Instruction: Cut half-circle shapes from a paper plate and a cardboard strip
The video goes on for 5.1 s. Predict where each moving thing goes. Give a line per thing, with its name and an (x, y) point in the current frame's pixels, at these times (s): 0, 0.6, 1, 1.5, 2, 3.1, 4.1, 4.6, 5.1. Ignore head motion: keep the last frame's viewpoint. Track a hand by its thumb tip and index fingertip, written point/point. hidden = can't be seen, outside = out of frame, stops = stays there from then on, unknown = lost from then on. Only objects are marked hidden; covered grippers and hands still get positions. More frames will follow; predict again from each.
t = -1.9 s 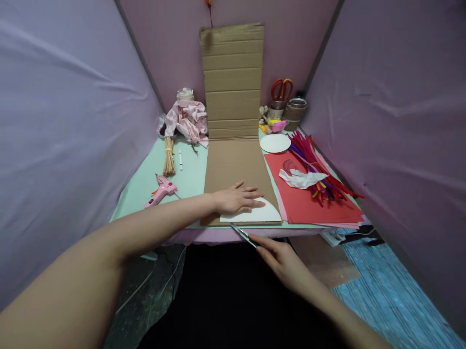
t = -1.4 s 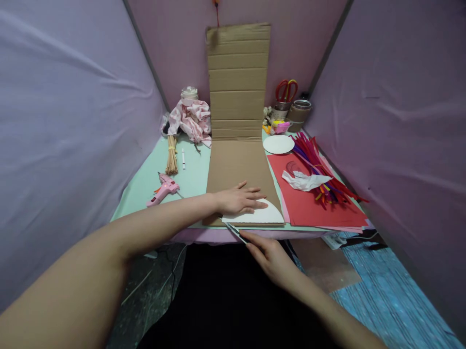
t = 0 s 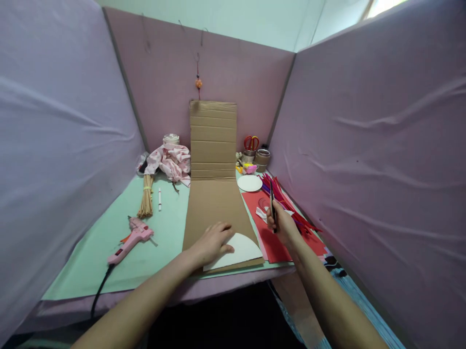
utility knife: (273, 207) (281, 202) (283, 203) (244, 229) (262, 214) hidden (245, 200) (272, 185) (283, 173)
white paper plate half: (237, 250) (237, 250) (236, 250) (235, 247) (236, 233) (233, 215) (215, 204) (222, 210) (223, 211)
white paper plate half: hidden hidden hidden hidden (241, 217) hidden (237, 221) (250, 193) hidden
left hand: (233, 249)/(237, 233) (232, 248)/(235, 233) (232, 247)/(237, 230) (232, 240)/(233, 222) (220, 221)/(217, 211) (214, 219)/(213, 213) (213, 215)/(210, 216) (213, 213)/(212, 214) (214, 213)/(215, 215)
right hand: (272, 199)/(269, 212) (274, 200)/(274, 198) (274, 205)/(273, 202) (242, 251)/(244, 238) (253, 224)/(258, 228) unknown

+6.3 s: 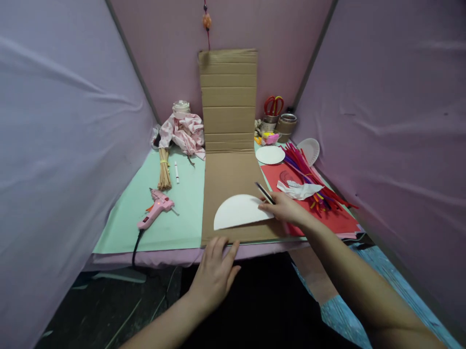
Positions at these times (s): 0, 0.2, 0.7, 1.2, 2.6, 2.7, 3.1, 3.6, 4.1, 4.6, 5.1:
utility knife: (265, 193) (262, 207) (263, 214) (261, 217) (266, 217) (266, 218) (266, 217) (267, 218) stops
white paper plate half: (242, 211) (241, 221) (242, 225) stops
left hand: (233, 262)/(238, 243) (232, 260)/(235, 241) (232, 259)/(238, 241) (233, 260)/(237, 240) (238, 256)/(244, 238) (238, 255)/(247, 238) unknown
right hand: (258, 205)/(259, 204) (259, 215)/(258, 212) (262, 222)/(258, 210) (261, 224)/(254, 213) (265, 226)/(255, 216) (265, 226)/(255, 216) (265, 227)/(255, 217) (265, 228)/(258, 223) (264, 229)/(257, 221) (261, 231)/(255, 217) (262, 234)/(257, 220)

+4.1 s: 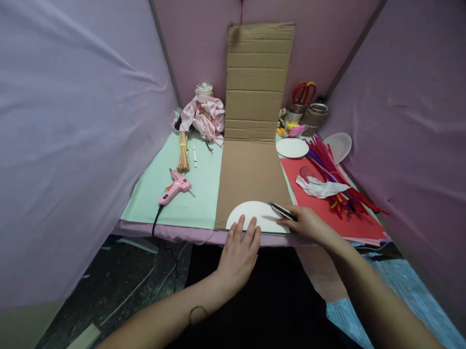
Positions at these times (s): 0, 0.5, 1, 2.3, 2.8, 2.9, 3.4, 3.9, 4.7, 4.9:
utility knife: (282, 211) (283, 213) (282, 213) (284, 209) (284, 210) (284, 210) (284, 211) (280, 204) (286, 193) (277, 196)
white paper plate half: (257, 217) (257, 218) (257, 218) (256, 216) (257, 215) (257, 215) (256, 215) (254, 208) stops
left hand: (255, 249)/(260, 227) (257, 252)/(264, 226) (258, 249)/(263, 226) (266, 247)/(271, 216) (262, 228)/(269, 216) (260, 228)/(269, 217) (259, 228)/(268, 217) (253, 219)/(266, 209) (260, 221)/(267, 210) (260, 222)/(267, 210)
right hand: (278, 220)/(271, 212) (276, 222)/(269, 208) (276, 225)/(271, 211) (284, 224)/(276, 215) (285, 224)/(283, 221) (285, 224)/(284, 222) (284, 224)/(280, 221) (284, 217)/(276, 213) (280, 203)/(274, 196) (272, 205)/(267, 200)

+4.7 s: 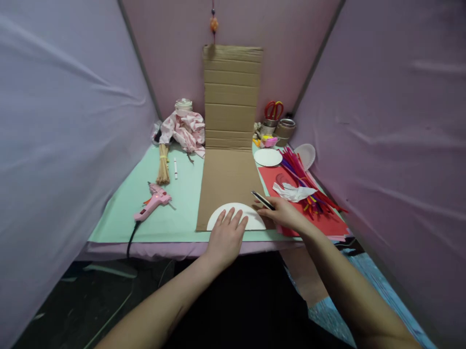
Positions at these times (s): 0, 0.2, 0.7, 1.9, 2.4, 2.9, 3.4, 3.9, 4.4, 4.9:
utility knife: (264, 201) (256, 204) (252, 205) (261, 190) (259, 191) (250, 191) (242, 199) (239, 208) stops
white paper plate half: (236, 216) (236, 218) (236, 218) (238, 214) (230, 206) (239, 214) (232, 219) stops
left hand: (242, 229)/(248, 218) (242, 231)/(248, 218) (241, 232)/(248, 218) (234, 226)/(244, 210) (226, 207)/(232, 197) (253, 260)/(261, 249) (236, 261)/(245, 248) (231, 259)/(239, 242) (234, 259)/(242, 243) (230, 251)/(235, 231)
right hand: (259, 211)/(254, 204) (252, 213)/(248, 208) (249, 214)/(248, 211) (253, 198)/(250, 201) (248, 202)/(248, 200) (247, 201)/(245, 200) (241, 206)/(238, 205) (237, 214)/(232, 206) stops

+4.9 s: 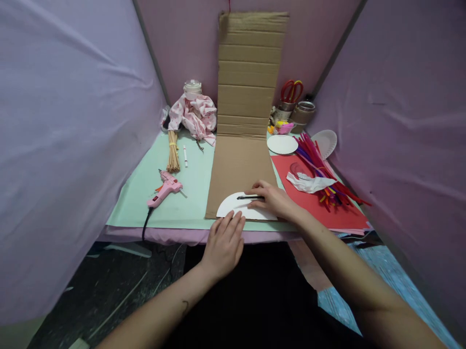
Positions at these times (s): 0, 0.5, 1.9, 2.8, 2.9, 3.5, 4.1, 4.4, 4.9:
utility knife: (251, 197) (251, 197) (256, 199) (260, 200) stops
left hand: (242, 239)/(246, 220) (243, 238)/(246, 216) (245, 237)/(249, 219) (247, 239)/(249, 219) (247, 239)/(249, 220) (246, 241)/(249, 220) (251, 238)/(249, 219) (259, 240)/(252, 211) (262, 238)/(252, 212)
right hand: (249, 205)/(245, 194) (248, 210)/(245, 193) (261, 217)/(248, 195) (264, 219)/(251, 197) stops

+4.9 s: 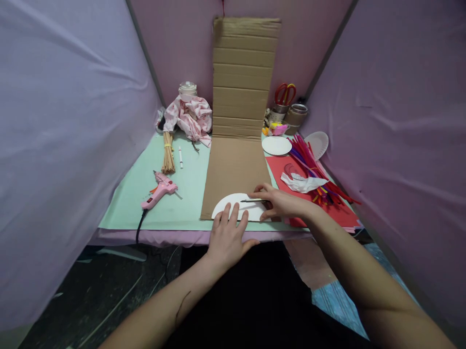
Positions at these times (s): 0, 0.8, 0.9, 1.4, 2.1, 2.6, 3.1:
utility knife: (255, 201) (254, 200) (255, 200) (255, 200) (279, 163) (289, 167) (289, 167)
left hand: (257, 238)/(247, 212) (261, 237)/(249, 208) (261, 238)/(250, 208) (263, 238)/(251, 208) (263, 234)/(252, 207) (249, 225)/(247, 204) (240, 218)/(245, 207)
right hand: (261, 220)/(247, 198) (261, 220)/(247, 197) (261, 220)/(247, 196) (260, 218)/(246, 197) (276, 177)/(273, 166) (255, 219)/(248, 207) (256, 219)/(248, 209)

